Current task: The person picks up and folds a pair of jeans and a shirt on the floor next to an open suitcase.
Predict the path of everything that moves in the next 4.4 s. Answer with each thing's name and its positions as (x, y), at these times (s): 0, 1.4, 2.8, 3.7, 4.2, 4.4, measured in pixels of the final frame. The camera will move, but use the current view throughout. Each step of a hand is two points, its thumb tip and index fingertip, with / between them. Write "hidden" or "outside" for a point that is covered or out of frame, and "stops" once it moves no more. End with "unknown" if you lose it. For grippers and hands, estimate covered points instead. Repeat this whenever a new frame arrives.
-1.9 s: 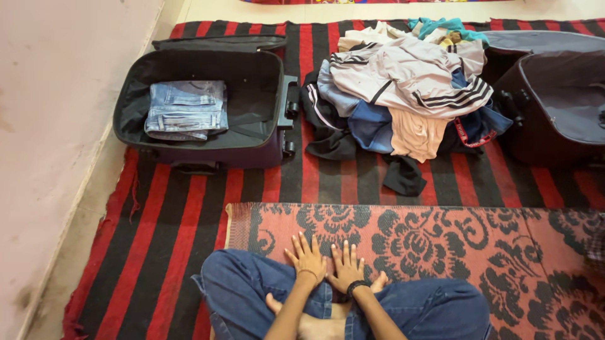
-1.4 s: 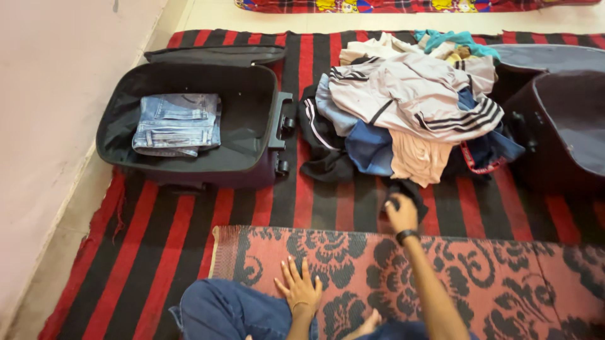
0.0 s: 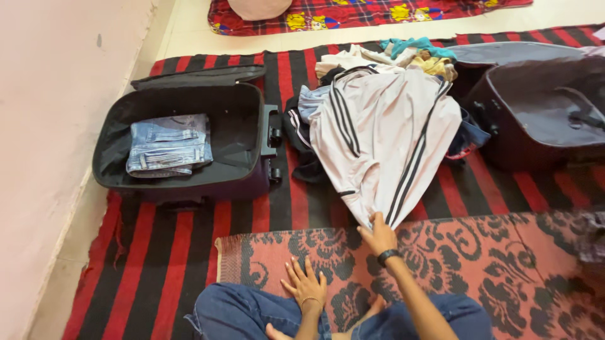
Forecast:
white long-sleeved shirt with black stripes: (386, 137) (454, 245) (368, 242) (383, 269) (374, 259) (366, 251)
cream garment: (395, 139) (395, 139) (395, 139) (395, 139) (395, 139) (385, 81)
left hand: (321, 273)/(305, 256) (384, 256)/(380, 244) (254, 312)/(242, 287) outside/(226, 318) (332, 213)/(335, 197) (320, 180)/(320, 167)

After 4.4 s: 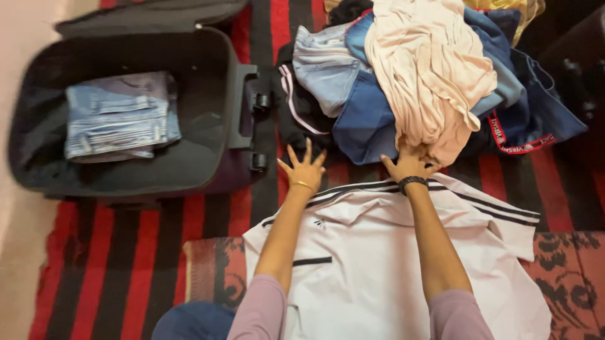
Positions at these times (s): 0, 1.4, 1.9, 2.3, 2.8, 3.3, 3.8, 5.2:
white long-sleeved shirt with black stripes: (378, 264) (385, 270) (396, 260) (392, 241) (399, 240) (409, 264) (406, 262) (413, 267)
cream garment: (428, 76) (428, 98) stops
left hand: (326, 170)/(326, 152) (299, 218)/(285, 198) (284, 160)/(280, 157) (294, 153)/(283, 137) outside/(281, 307) outside (323, 273)/(323, 248) (298, 287)/(291, 256)
right hand: (381, 157)/(404, 133) (458, 208)/(479, 197) (537, 186)/(543, 189) (504, 188)/(528, 174) (502, 293)/(516, 287) (586, 330)/(583, 320) (373, 253)/(378, 235) (394, 258)/(418, 242)

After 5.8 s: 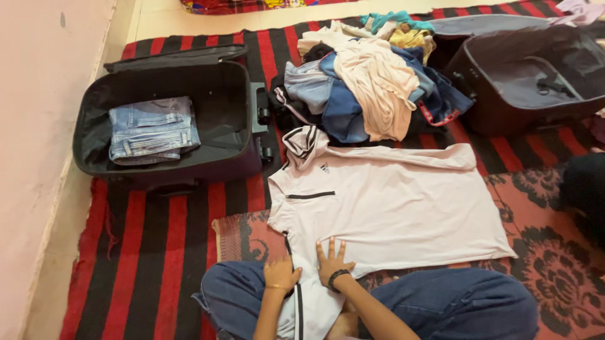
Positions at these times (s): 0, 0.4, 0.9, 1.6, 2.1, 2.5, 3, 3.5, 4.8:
white long-sleeved shirt with black stripes: (383, 203) (376, 204) (375, 213) (360, 218) (365, 221) (364, 216) (360, 213) (366, 213) (372, 217)
left hand: (300, 270)/(287, 263) (306, 285)/(290, 282) (295, 323)/(284, 309) outside outside/(295, 336) outside/(307, 339) (270, 337)/(251, 307) (302, 318)/(300, 306) (323, 245)/(311, 223)
right hand: (318, 268)/(317, 243) (315, 270)/(313, 243) (311, 278)/(312, 255) outside/(299, 324) (310, 298)/(300, 281) outside/(317, 333) outside (315, 288)/(307, 280) (370, 232)/(381, 214)

